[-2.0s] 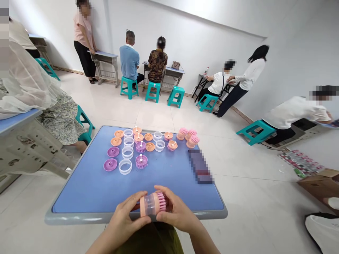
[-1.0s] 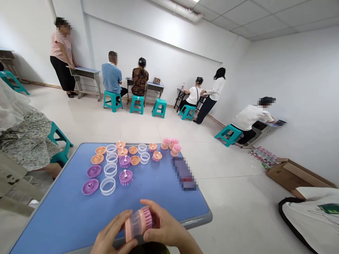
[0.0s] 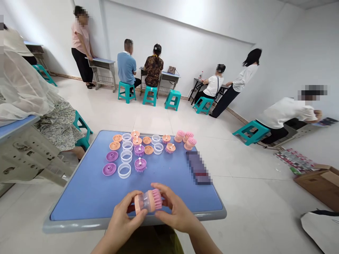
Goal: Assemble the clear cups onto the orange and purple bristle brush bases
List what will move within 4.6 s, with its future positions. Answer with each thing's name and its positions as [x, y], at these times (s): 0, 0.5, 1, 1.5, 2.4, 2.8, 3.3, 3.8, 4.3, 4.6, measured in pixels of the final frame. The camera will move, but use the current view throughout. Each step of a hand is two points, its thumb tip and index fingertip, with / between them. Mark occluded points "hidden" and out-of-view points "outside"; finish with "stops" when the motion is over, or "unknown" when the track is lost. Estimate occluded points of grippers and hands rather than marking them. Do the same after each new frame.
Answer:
orange brush base with pink bristles: [155, 200] [157, 203] [166, 198] [165, 181] [154, 183] [171, 184] [160, 194] [162, 193] [165, 196] [166, 198]
clear plastic cup: [144, 202] [146, 206] [144, 195] [152, 193] [145, 191] [143, 185] [147, 189] [149, 190] [151, 196] [152, 198]
orange round lid: [137, 205] [141, 208] [136, 201] [147, 195] [146, 199] [138, 199] [142, 207] [143, 204] stops
left hand: [144, 208]/[144, 195] [146, 192]/[148, 205] [139, 188]/[144, 197] [151, 192]/[154, 188] [160, 200]/[159, 193] [141, 185]/[143, 182] [145, 189]/[148, 178] [149, 191]/[147, 179] [152, 202]/[151, 189] [153, 206]/[154, 192]
right hand: [154, 215]/[152, 186] [160, 210]/[147, 209] [163, 205]/[156, 195] [163, 183]/[166, 172] [149, 195]/[148, 175] [164, 190]/[171, 173] [154, 200]/[157, 182] [154, 200]/[157, 184] [161, 208]/[157, 184] [162, 210]/[156, 189]

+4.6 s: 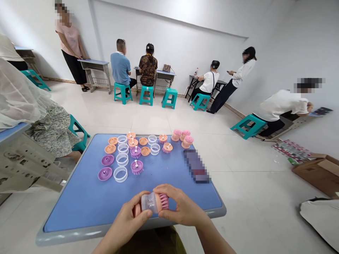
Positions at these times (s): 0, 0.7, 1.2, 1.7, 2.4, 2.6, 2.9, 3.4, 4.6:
orange round lid: [138, 210] [139, 211] [137, 209] [136, 211] [135, 208] [136, 212] [134, 211] [136, 212] [130, 208]
left hand: [150, 211]/[151, 195] [151, 209]/[153, 196] [148, 207]/[146, 189] [147, 210]/[147, 191] [147, 205]/[149, 194] [148, 211]/[146, 191] [147, 210]/[146, 190] [148, 212]/[148, 190] [131, 195]/[135, 191]
right hand: [159, 215]/[152, 193] [158, 208]/[152, 193] [157, 211]/[154, 189] [156, 215]/[152, 193] [152, 212]/[150, 193] [157, 198]/[151, 193] [156, 203]/[152, 199] [160, 202]/[152, 193] [157, 204]/[155, 189]

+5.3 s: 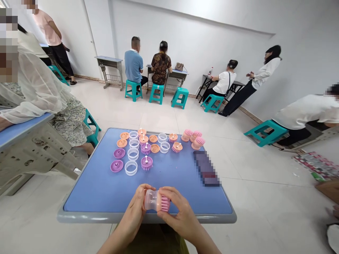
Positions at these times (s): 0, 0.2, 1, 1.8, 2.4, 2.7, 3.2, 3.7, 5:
orange brush base with pink bristles: [163, 202] [161, 204] [161, 204] [164, 201] [166, 202] [166, 198] [166, 194] [167, 195] [188, 139]
clear plastic cup: [151, 200] [150, 199] [149, 198] [151, 198] [154, 202] [155, 201] [156, 197] [156, 198] [186, 142]
orange round lid: [145, 200] [143, 201] [142, 201] [145, 196] [147, 201] [149, 202] [149, 200] [150, 200] [185, 144]
left hand: [143, 185]/[153, 190] [142, 186]/[152, 190] [141, 186]/[151, 187] [145, 194]/[151, 180] [153, 214]/[154, 188] [153, 209]/[155, 189] stops
right hand: [161, 211]/[158, 194] [159, 213]/[155, 195] [159, 213]/[155, 194] [161, 210]/[158, 191] [163, 213]/[160, 192] [164, 200]/[160, 187] [167, 210]/[162, 184] [164, 206]/[162, 189] [187, 140]/[188, 136]

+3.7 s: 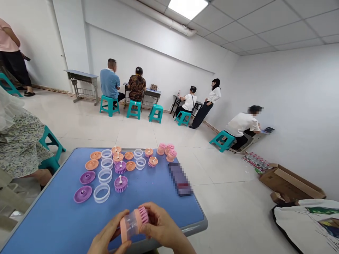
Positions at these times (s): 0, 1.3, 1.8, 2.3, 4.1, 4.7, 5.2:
orange brush base with pink bristles: [141, 217] [163, 154] stops
clear plastic cup: [131, 224] [162, 157] stops
orange round lid: [123, 230] [161, 159] stops
purple bristle brush base: [121, 184] [121, 184] [121, 184] [121, 184] [137, 185] [131, 196] [129, 198]
clear plastic cup: [102, 193] [102, 193] [102, 193] [102, 193] [112, 196] [118, 200] [117, 201]
right hand: [138, 231]/[137, 212] [162, 154]/[163, 151] [162, 154]/[163, 150] [153, 173]/[150, 173] [132, 198]/[135, 177] [128, 207]/[127, 188] [126, 210]/[124, 191]

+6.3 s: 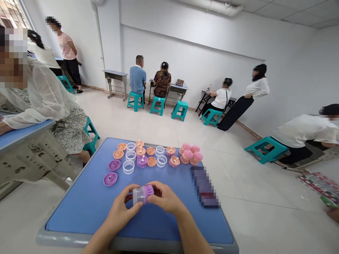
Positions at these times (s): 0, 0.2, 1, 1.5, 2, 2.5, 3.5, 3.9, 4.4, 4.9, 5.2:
purple bristle brush base: [148, 193] [149, 193] [150, 190] [156, 185] [156, 184] [154, 188] [153, 190] stops
clear plastic cup: [138, 195] [139, 195] [140, 194] [146, 184] [147, 182] [145, 188] [144, 192] [144, 193] [144, 193] [142, 194] [142, 193]
purple round lid: [110, 179] [110, 179] [110, 179] [110, 179] [111, 180] [129, 190] [135, 195] stops
left hand: [141, 201]/[141, 188] [142, 200]/[141, 188] [143, 199]/[140, 186] [136, 193]/[130, 177] [114, 183]/[109, 174] [129, 195]/[130, 177] [136, 203]/[138, 183] stops
right hand: [148, 196]/[145, 190] [153, 187]/[146, 189] [148, 195]/[145, 185] [152, 185]/[152, 178] [154, 181]/[152, 177] [153, 186]/[149, 180] [151, 189]/[147, 182] [151, 190]/[147, 183] [150, 192]/[146, 183] [148, 197]/[146, 184] [147, 200]/[145, 183]

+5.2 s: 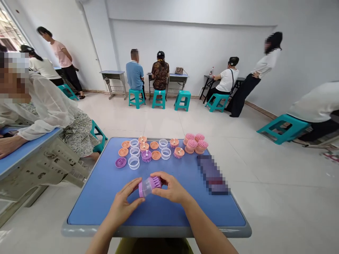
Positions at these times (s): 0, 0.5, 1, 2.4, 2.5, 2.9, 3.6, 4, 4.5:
purple bristle brush base: [155, 183] [157, 183] [156, 184] [154, 186] [153, 187] [155, 191] [154, 187] [155, 189] [148, 190]
clear plastic cup: [147, 186] [146, 186] [146, 187] [146, 188] [145, 190] [147, 194] [146, 191] [146, 192] [141, 196]
purple round lid: [141, 189] [140, 187] [140, 189] [140, 190] [139, 191] [141, 197] [140, 193] [142, 195] [137, 200]
left hand: [143, 196]/[143, 179] [144, 192]/[142, 179] [143, 196]/[143, 180] [143, 197]/[143, 181] [142, 197]/[143, 182] [143, 204]/[144, 186] [141, 198]/[144, 182] [143, 198]/[147, 184] [141, 202]/[146, 187]
right hand: [152, 192]/[149, 177] [153, 194]/[150, 176] [152, 194]/[150, 178] [150, 185]/[148, 184] [149, 188]/[147, 180] [150, 200]/[147, 186] [148, 198]/[147, 180] [149, 197]/[147, 184] [148, 206]/[145, 180]

